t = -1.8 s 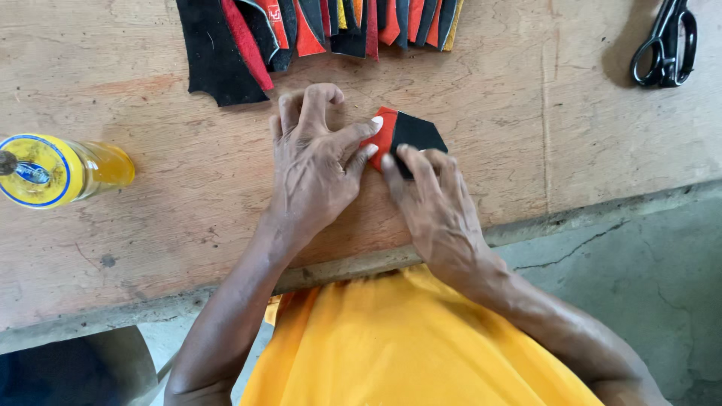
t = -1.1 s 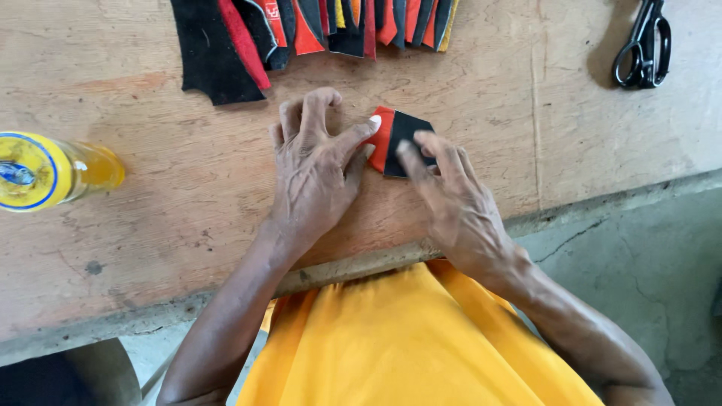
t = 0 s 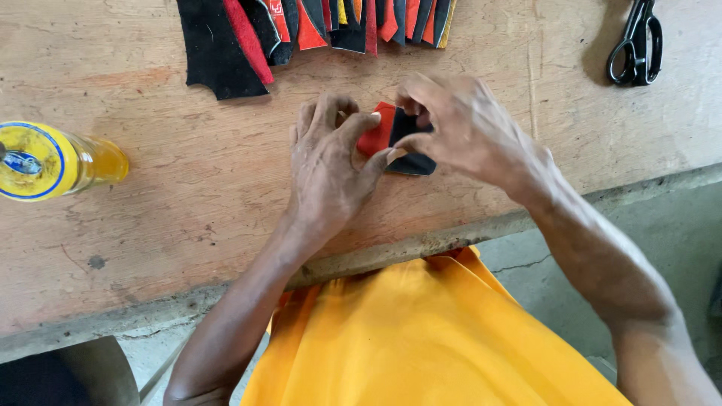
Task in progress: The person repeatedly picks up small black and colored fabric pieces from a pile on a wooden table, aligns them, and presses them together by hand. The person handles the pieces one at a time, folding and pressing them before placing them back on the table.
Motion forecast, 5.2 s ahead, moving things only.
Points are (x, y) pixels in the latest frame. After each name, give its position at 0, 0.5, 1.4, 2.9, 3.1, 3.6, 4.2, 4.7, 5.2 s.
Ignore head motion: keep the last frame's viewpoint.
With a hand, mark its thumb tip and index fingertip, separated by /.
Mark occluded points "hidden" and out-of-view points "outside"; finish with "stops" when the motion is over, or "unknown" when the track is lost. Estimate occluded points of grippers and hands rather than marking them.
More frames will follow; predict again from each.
red and black joined fabric piece: (397, 135) (402, 140) (402, 139) (388, 147) (391, 151) (385, 136) (372, 106) outside outside
left hand: (394, 160)/(375, 118) (387, 163)/(372, 104) (386, 163)/(371, 103) (400, 141)/(381, 79) (393, 147)/(384, 87) (380, 120)/(379, 76) (313, 52)/(312, 29) (283, 29)/outside (307, 43)/outside
right hand: (403, 143)/(407, 107) (386, 128)/(395, 95) (389, 123)/(400, 87) (418, 126)/(416, 110) (418, 122)/(416, 108) (425, 132)/(422, 106) (395, 104)/(398, 68) outside outside

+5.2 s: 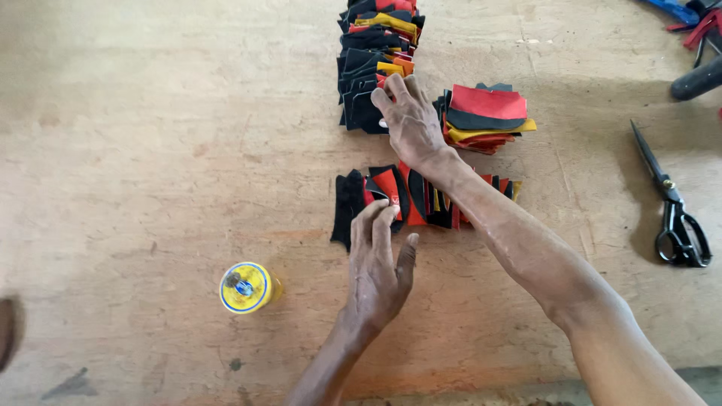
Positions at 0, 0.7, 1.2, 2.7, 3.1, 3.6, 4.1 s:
red and black joined fabric piece: (370, 108) (376, 133) stops
black fabric piece: (508, 188) (508, 188) (518, 214) (490, 242) (437, 246) (421, 264) (414, 266)
yellow fabric piece: (517, 191) (517, 191) (526, 218) (499, 261) (506, 284) (472, 263) (455, 266)
left hand: (413, 235)/(392, 204) (446, 228)/(424, 193) (431, 214)/(410, 168) (465, 229)/(467, 225) (419, 242)/(419, 235) (423, 256)/(414, 234) (422, 256)/(419, 236)
right hand: (394, 116)/(378, 103) (523, 190)/(526, 176) (507, 206)/(507, 189) (482, 272)/(476, 258) (502, 284)/(505, 277) (464, 260)/(464, 233) (448, 254)/(447, 237)

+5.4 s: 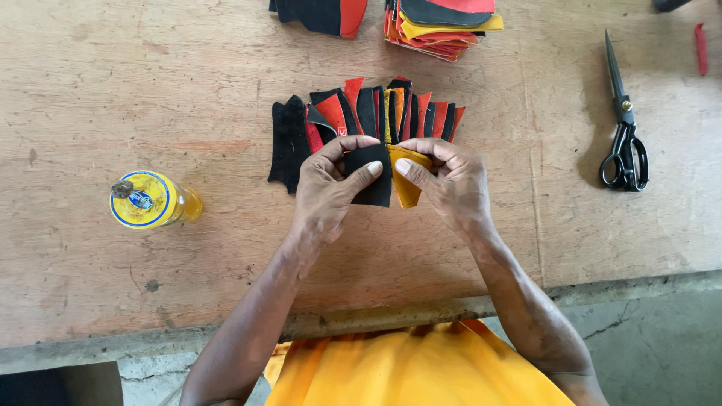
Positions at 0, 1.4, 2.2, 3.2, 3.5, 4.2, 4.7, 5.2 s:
black fabric piece: (368, 175) (365, 178) (363, 171) (366, 160) (365, 160) (367, 166) (398, 155) (436, 150)
yellow fabric piece: (408, 176) (405, 177) (407, 167) (408, 157) (407, 156) (408, 162) (384, 133) (387, 146)
left hand: (380, 167)/(374, 142) (379, 164)/(377, 139) (378, 165)/(370, 132) (379, 164)/(371, 133) (382, 164)/(375, 138) (388, 170)/(377, 139) (388, 147)/(372, 117) (396, 130)/(388, 112)
right hand: (400, 165)/(400, 147) (399, 173)/(402, 155) (398, 174)/(402, 146) (400, 178)/(403, 155) (397, 178)/(403, 155) (398, 164)/(402, 165) (396, 158)/(402, 129) (419, 146)/(421, 119)

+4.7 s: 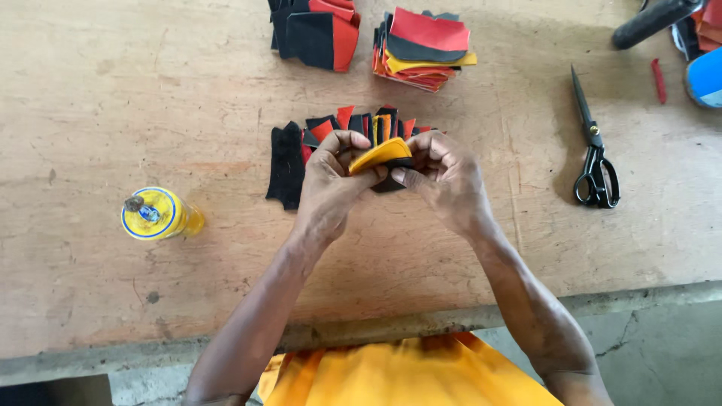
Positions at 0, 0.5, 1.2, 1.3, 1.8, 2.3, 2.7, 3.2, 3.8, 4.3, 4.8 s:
black fabric piece: (393, 175) (426, 169) (422, 161) (421, 160) (416, 158) (416, 162) (415, 165) (415, 163) (412, 173) (410, 177) (408, 186)
yellow fabric piece: (380, 156) (383, 165) (378, 156) (377, 155) (371, 152) (373, 156) (374, 163) (374, 163) (374, 168) (373, 173) (373, 184)
left hand: (384, 168)/(369, 143) (391, 152)/(383, 137) (380, 147)/(375, 130) (379, 148)/(373, 127) (382, 150)/(373, 125) (385, 152)/(377, 127) (386, 160)/(376, 121) (383, 146)/(376, 117) (386, 152)/(373, 118) (385, 155)/(374, 122) (379, 158)/(374, 126)
right hand: (391, 176)/(395, 152) (411, 165)/(412, 143) (405, 159)/(410, 137) (404, 160)/(407, 134) (400, 160)/(403, 134) (398, 161)/(401, 139) (401, 165)/(401, 141) (401, 153)/(402, 134) (399, 149)/(402, 144) (396, 153)/(400, 153) (395, 158)/(399, 161)

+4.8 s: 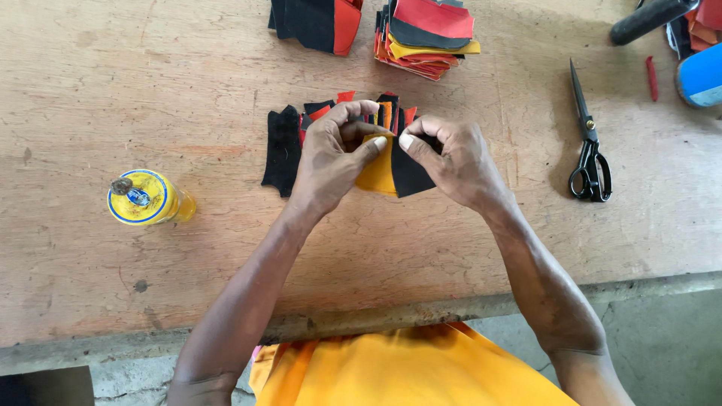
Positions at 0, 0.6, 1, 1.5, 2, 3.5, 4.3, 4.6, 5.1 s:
black fabric piece: (413, 169) (404, 173) (412, 172) (409, 159) (413, 170) (401, 197) (395, 205) (390, 201) (387, 203)
yellow fabric piece: (377, 167) (382, 176) (376, 170) (376, 156) (385, 165) (414, 162) (410, 175) (406, 174) (402, 173)
left hand: (385, 139)/(379, 106) (385, 150)/(385, 118) (380, 151)/(377, 118) (384, 159)/(377, 131) (393, 167)/(393, 145) (395, 174)/(393, 158) (393, 179)/(392, 161) (389, 177)/(387, 160) (390, 176)/(387, 158)
right hand: (402, 139)/(404, 143) (393, 145)/(401, 147) (398, 149)/(399, 149) (398, 159)/(403, 139) (402, 176)/(407, 155) (407, 181)/(410, 170) (411, 197)/(414, 186) (420, 187)/(409, 175) (407, 195)/(412, 192)

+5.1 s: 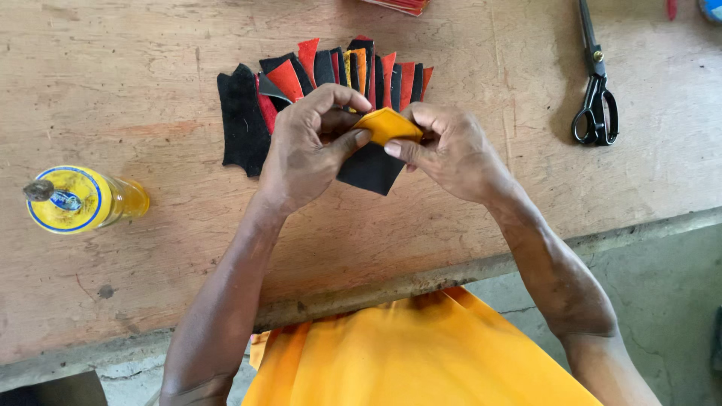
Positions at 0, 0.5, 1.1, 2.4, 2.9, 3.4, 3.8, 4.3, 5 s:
black fabric piece: (371, 168) (371, 157) (378, 163) (366, 195) stops
yellow fabric piece: (388, 126) (385, 120) (389, 123) (380, 165) (389, 182) (389, 178) (389, 183) (392, 190) (400, 203)
left hand: (374, 134)/(369, 111) (364, 124)/(359, 101) (371, 129)/(365, 104) (335, 179)/(338, 162) (368, 217)/(365, 183) (377, 228)/(360, 191) (371, 229)/(358, 190) (369, 229)/(363, 192) (367, 244)/(387, 221)
right hand: (395, 153)/(401, 148) (413, 134)/(407, 145) (406, 142)/(405, 127) (413, 177)/(419, 169) (403, 213)/(395, 193) (418, 211)/(380, 195) (426, 215)/(386, 195) (436, 224)/(398, 206) (405, 196)/(413, 182)

